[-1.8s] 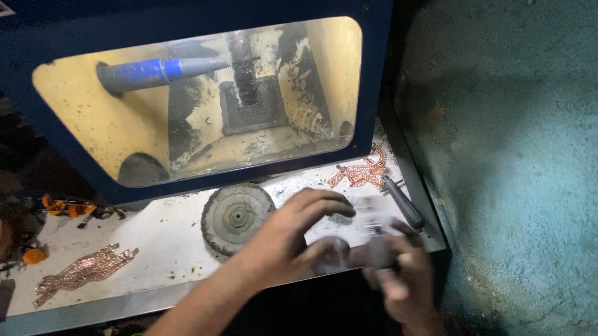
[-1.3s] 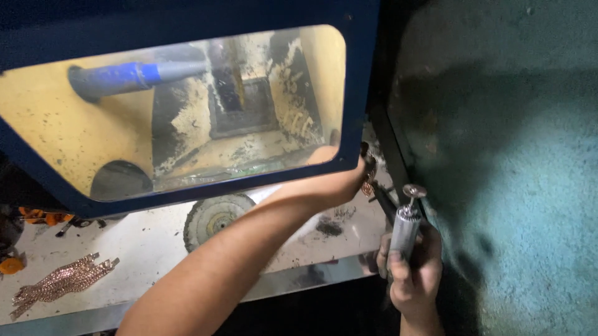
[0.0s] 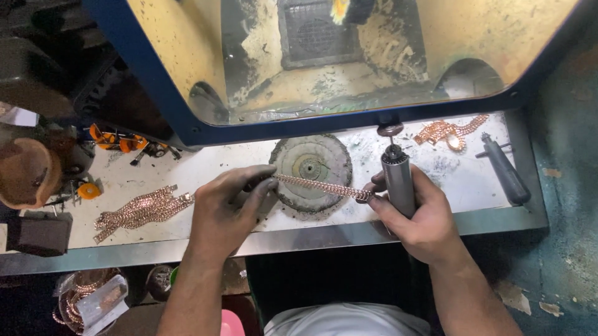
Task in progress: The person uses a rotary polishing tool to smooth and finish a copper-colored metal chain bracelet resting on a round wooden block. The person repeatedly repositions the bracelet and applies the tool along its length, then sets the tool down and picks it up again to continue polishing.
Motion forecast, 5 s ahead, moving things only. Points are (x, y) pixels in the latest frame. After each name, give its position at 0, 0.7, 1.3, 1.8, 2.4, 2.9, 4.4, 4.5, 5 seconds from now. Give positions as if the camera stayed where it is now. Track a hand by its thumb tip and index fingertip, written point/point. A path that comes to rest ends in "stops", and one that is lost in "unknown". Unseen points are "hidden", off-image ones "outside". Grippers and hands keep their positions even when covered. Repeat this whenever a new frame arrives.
gray rotary polishing handpiece with small wheel: (399, 182) (395, 184) (388, 186) (392, 188) (384, 176) (416, 171) (384, 158) (383, 156) (412, 174)
copper chain bracelet: (320, 186) (307, 184) (293, 163) (282, 147) (306, 164) (298, 162) (297, 162) (297, 162) (304, 164)
left hand: (274, 182)/(278, 172) (235, 174)/(240, 166) (240, 205)/(229, 182) (323, 178)/(336, 168) (323, 169)/(326, 162) (313, 162)/(320, 151) (336, 117)/(330, 107) (336, 117)/(331, 106) (323, 164)/(323, 146)
right hand: (374, 199)/(378, 179) (371, 202)/(376, 178) (370, 207)/(371, 179) (370, 205)/(371, 182) (379, 191)/(387, 152) (414, 175)/(427, 144) (372, 158)/(390, 141) (372, 159)/(388, 141) (403, 173)/(420, 154)

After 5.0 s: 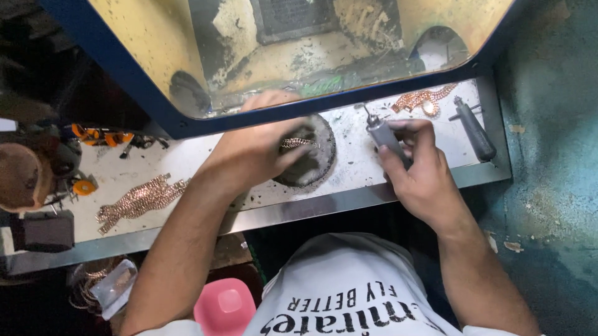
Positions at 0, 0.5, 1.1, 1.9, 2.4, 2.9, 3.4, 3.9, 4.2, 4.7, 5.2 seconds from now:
gray rotary polishing handpiece with small wheel: (389, 145) (379, 161) (364, 160) (356, 165) stops
left hand: (306, 141)/(305, 124) (305, 145)/(306, 133) (305, 144)/(306, 132) (311, 145)/(306, 136) (307, 144)/(308, 137) (306, 143)/(308, 137) (307, 144)/(308, 136) (306, 145)/(313, 134) (307, 146)/(312, 135) stops
right hand: (380, 145)/(395, 125) (367, 164)/(380, 143) (353, 165)/(362, 145) (346, 171)/(350, 154) (346, 170)/(351, 155) (349, 169)/(355, 151) stops

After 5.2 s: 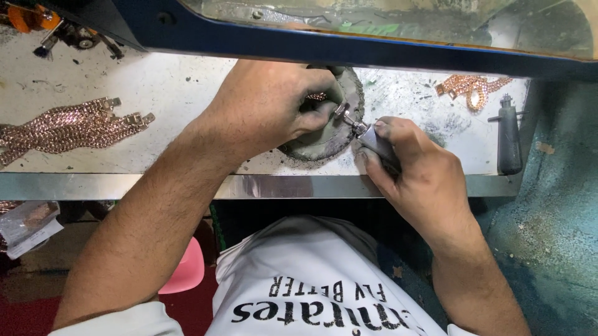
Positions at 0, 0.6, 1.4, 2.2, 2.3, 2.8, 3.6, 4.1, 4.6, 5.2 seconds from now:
gray rotary polishing handpiece with small wheel: (379, 147) (416, 97) (390, 150) (391, 148) (393, 146) (388, 150) (393, 149) (390, 145) (389, 146) (430, 143)
left hand: (328, 107)/(335, 99) (336, 90)/(341, 68) (330, 106)/(325, 91) (330, 105)/(328, 95) (330, 106)/(329, 94) (332, 104)/(329, 95) (331, 104)/(326, 93) (335, 106)/(331, 93) (332, 105)/(333, 91) (332, 117)/(352, 89)
right hand: (368, 155)/(387, 133) (399, 93)/(428, 76) (376, 153)/(389, 130) (374, 152)/(393, 132) (379, 147)/(399, 125) (373, 154)/(389, 131) (377, 154)/(396, 130) (377, 151)/(392, 126) (373, 154)/(391, 130) (413, 139)/(441, 121)

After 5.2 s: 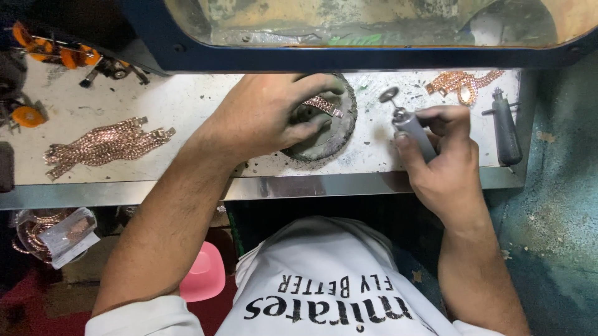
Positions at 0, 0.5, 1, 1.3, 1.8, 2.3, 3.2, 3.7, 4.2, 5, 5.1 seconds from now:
gray rotary polishing handpiece with small wheel: (416, 138) (421, 159) (413, 161) (400, 160) (390, 164) (373, 158) (395, 98) (394, 171) (383, 181) (373, 180) (372, 179)
copper chain bracelet: (313, 101) (325, 107) (319, 122) (252, 75) (289, 106) (308, 112) (301, 101) stops
left hand: (324, 121)/(338, 96) (335, 120)/(334, 99) (327, 138)/(325, 115) (323, 122)/(322, 113) (356, 159)/(353, 135) (286, 97)/(280, 77) (329, 160)/(337, 148) (341, 161)/(335, 140) (337, 155)/(333, 140) (336, 153)/(332, 133) (337, 153)/(331, 132)
right hand: (399, 136)/(425, 117) (383, 160)/(410, 131) (375, 166)/(400, 126) (362, 169)/(384, 131) (349, 174)/(361, 141) (350, 165)/(363, 147) (385, 93)/(407, 75) (378, 174)/(402, 151) (368, 181)/(386, 169) (364, 185)/(377, 168) (363, 185)/(379, 169)

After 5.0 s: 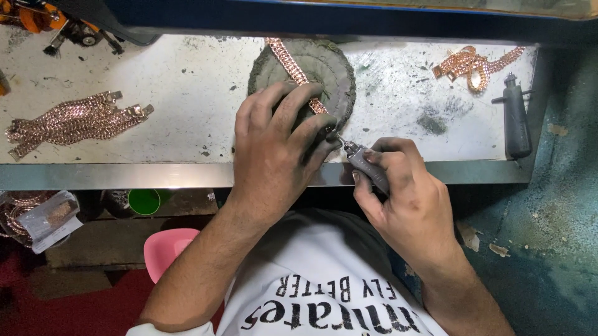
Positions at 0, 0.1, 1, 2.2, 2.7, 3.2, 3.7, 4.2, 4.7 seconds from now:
gray rotary polishing handpiece with small wheel: (371, 170) (371, 169) (384, 166) (368, 168) (369, 168) (365, 166) (391, 142) (418, 101) (369, 170)
right hand: (361, 175)/(377, 157) (361, 175)/(378, 158) (367, 172)/(393, 152) (360, 177)/(374, 154) (355, 176)/(374, 155) (355, 173)/(371, 149) (374, 145)/(396, 123) (402, 105)/(425, 78) (357, 176)/(374, 157)

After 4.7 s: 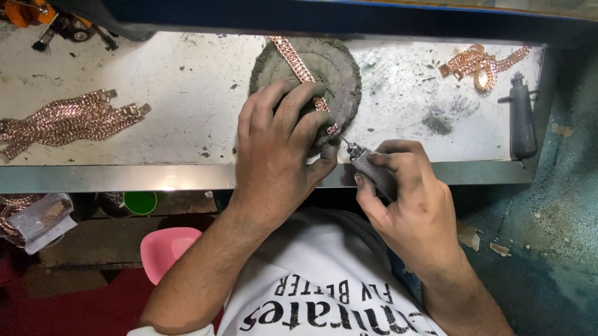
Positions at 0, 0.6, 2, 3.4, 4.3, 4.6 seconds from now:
gray rotary polishing handpiece with small wheel: (376, 173) (379, 169) (426, 117) (371, 174) (373, 174) (369, 170)
right hand: (363, 179)/(381, 159) (363, 177)/(384, 154) (406, 123)/(436, 101) (361, 179)/(374, 156) stops

